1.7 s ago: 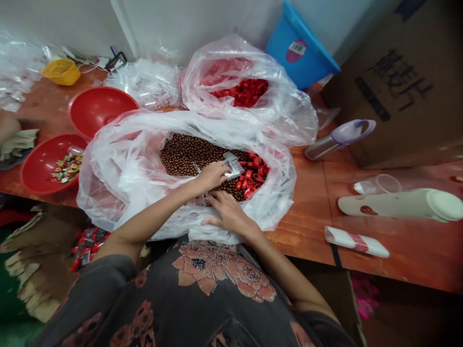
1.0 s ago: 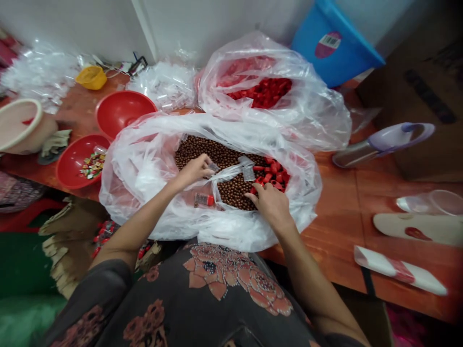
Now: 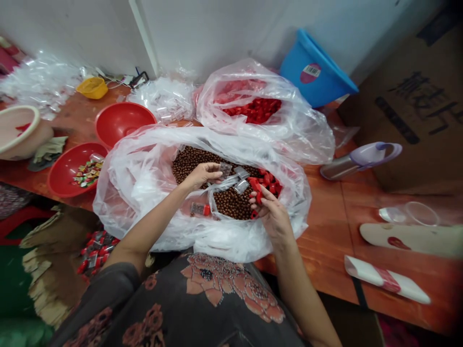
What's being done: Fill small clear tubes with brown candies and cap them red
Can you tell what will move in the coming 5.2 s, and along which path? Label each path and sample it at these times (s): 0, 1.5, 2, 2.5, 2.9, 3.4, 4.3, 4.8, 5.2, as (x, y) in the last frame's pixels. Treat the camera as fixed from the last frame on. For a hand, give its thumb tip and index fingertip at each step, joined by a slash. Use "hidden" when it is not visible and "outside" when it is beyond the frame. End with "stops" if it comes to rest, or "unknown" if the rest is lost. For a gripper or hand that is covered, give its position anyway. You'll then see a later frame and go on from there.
small clear tube: (225, 169) (226, 200) (227, 203) (228, 203) (228, 204) (222, 214) (221, 217) stops
red plastic cap: (254, 184) (233, 196) (235, 201) (236, 202) (235, 201) (227, 204) (223, 207) stops
left hand: (226, 174)/(225, 169) (225, 205)/(229, 197) (226, 208)/(230, 201) (226, 208)/(230, 200) (225, 209)/(230, 202) (225, 199)/(229, 204) (218, 196)/(229, 193) (217, 192)/(233, 195) (224, 197)/(234, 198)
right hand: (260, 199)/(257, 186) (236, 203)/(229, 191) (239, 208)/(230, 194) (241, 209)/(232, 197) (238, 209)/(230, 196) (218, 221)/(223, 199) (218, 225)/(221, 203) (229, 212)/(231, 195) (214, 225)/(220, 200)

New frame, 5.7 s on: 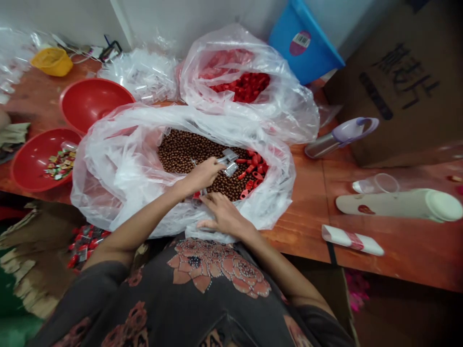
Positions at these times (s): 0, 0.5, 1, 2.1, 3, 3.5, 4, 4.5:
small clear tube: (231, 169) (232, 166) (218, 164) (204, 143) (214, 175) (215, 184) (214, 187) (218, 189)
red plastic cap: hidden hidden (256, 172) (245, 185) (238, 171) (223, 180) stops
left hand: (217, 173)/(226, 172) (227, 172)/(235, 173) (211, 169)/(212, 163) (211, 153)/(205, 142) (216, 182)/(217, 171) (221, 193)/(224, 182) (219, 196)/(223, 185) (224, 194)/(224, 184)
right hand: (200, 219)/(200, 198) (243, 177)/(236, 173) (246, 180)/(246, 178) (241, 184)/(245, 181) (238, 176)/(235, 165) (231, 186)/(222, 173) (228, 191)/(220, 178) (217, 201)/(221, 178)

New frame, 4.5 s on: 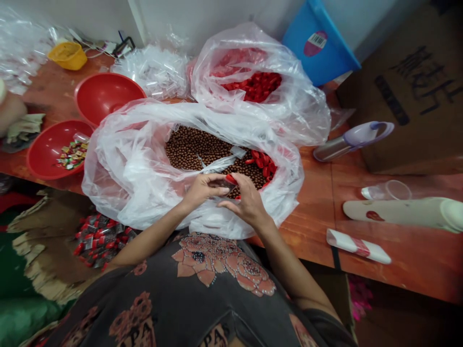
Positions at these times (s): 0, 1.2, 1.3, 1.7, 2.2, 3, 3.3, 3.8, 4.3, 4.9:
small clear tube: (225, 184) (223, 192) (224, 192) (213, 200) (202, 191) (202, 191) (202, 191) (202, 191) hidden hidden
small clear tube: (238, 151) (238, 151) (238, 151) (238, 151) (239, 149) (212, 149) (214, 147) (213, 150) (222, 165) (228, 179)
red plastic cap: (231, 179) (226, 181) (226, 181) (218, 190) hidden hidden hidden hidden hidden hidden
red plastic cap: hidden hidden hidden hidden hidden (255, 159) (260, 162) (253, 176) (248, 165) (251, 165)
left hand: (231, 190)/(230, 181) (222, 165)/(239, 178) (225, 166)/(238, 181) (219, 177)/(225, 175) (237, 153)/(243, 150) (218, 152)/(215, 149) (219, 151)/(215, 146) (214, 155)/(215, 146) (223, 168)/(223, 158) (229, 186)/(230, 177)
right hand: (223, 197)/(228, 174) (219, 199)/(224, 175) (217, 202)/(224, 174) (209, 209)/(215, 184) (242, 185)/(236, 177) (257, 164)/(254, 152) (255, 166)/(260, 150) (255, 169)/(258, 164) (251, 166)/(247, 161) (254, 169)/(253, 159)

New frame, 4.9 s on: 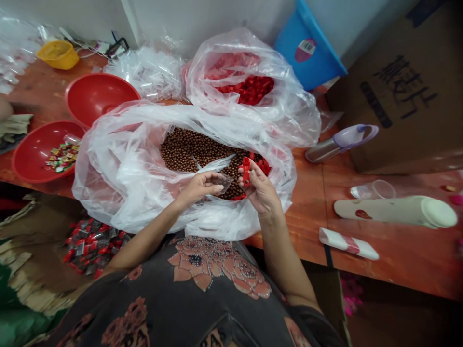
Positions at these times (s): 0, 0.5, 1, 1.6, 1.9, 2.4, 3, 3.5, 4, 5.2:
small clear tube: (224, 181) (223, 186) (218, 180) (221, 186) (222, 185) (221, 182) (218, 185) (213, 190) (213, 190) (216, 184)
red plastic cap: (246, 167) (246, 176) (238, 175) (237, 174) (238, 175) (227, 173) (223, 174) (215, 181) (217, 180) (208, 188)
left hand: (224, 188)/(225, 179) (223, 191)/(223, 182) (216, 182)/(220, 175) (218, 189)/(224, 182) (219, 190)/(225, 180) (220, 192)/(224, 178) (217, 173)/(223, 172) (211, 169)/(220, 165) (206, 163)/(229, 177) (178, 133)/(180, 129)
right hand: (249, 171)/(248, 161) (248, 176)/(248, 166) (233, 180)/(232, 170) (235, 179)/(228, 173) (234, 180)/(228, 173) (232, 178)/(223, 166) (214, 195)/(219, 170) (211, 201)/(213, 176) (213, 193)/(218, 169) (237, 162)/(225, 153)

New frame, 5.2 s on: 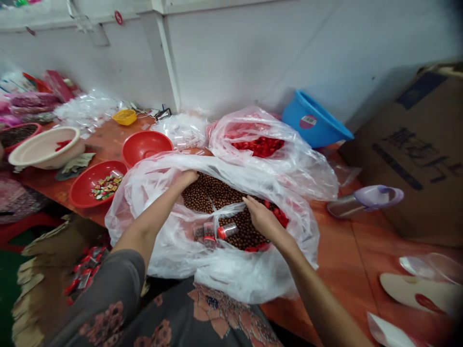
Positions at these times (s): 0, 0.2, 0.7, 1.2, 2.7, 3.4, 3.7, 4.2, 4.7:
small clear tube: hidden hidden (209, 197) (215, 193) (234, 204) (229, 218) (230, 225) stops
red plastic cap: hidden hidden hidden (269, 215) (264, 214) (247, 221) (255, 216) (245, 216) (239, 222)
left hand: (199, 175)/(201, 172) (202, 175)/(202, 172) (208, 198)/(206, 199) (218, 189)/(218, 187) (236, 214)/(238, 203) (230, 226)/(233, 218) (229, 230)/(232, 222) (233, 232)/(239, 223) (232, 233)/(237, 224)
right hand: (252, 209)/(241, 198) (262, 188)/(259, 170) (269, 205)/(260, 200) (273, 219)/(264, 212) (270, 217)/(273, 215) (250, 227)/(249, 220) (256, 222)/(255, 213) (246, 223)/(244, 213) (246, 234)/(238, 215)

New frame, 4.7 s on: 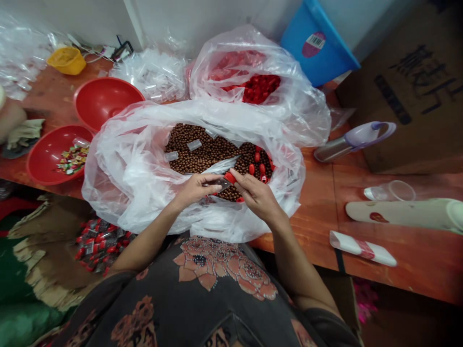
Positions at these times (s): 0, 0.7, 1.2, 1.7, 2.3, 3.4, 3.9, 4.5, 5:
small clear tube: (223, 182) (227, 183) (230, 187) (225, 196) (224, 198) (200, 203) stops
small clear tube: (171, 156) (171, 156) (171, 156) (171, 156) (171, 156) (171, 157) (195, 158) (216, 155) (218, 150)
red plastic cap: (229, 177) (234, 179) (235, 177) (227, 187) (226, 189) (203, 195) stops
left hand: (223, 188)/(228, 179) (229, 190)/(234, 179) (232, 190)/(231, 171) (224, 174)/(233, 171) (223, 173)/(235, 176) (173, 159)/(176, 155) (198, 158)/(192, 155) (223, 158)/(220, 155) (219, 157)/(216, 153)
right hand: (237, 187)/(228, 169) (239, 185)/(233, 172) (223, 201)/(232, 172) (220, 202)/(224, 181) (237, 187)/(237, 174) (197, 217)/(200, 194) (252, 177)/(250, 169) (250, 178)/(248, 162) (254, 171)/(260, 168)

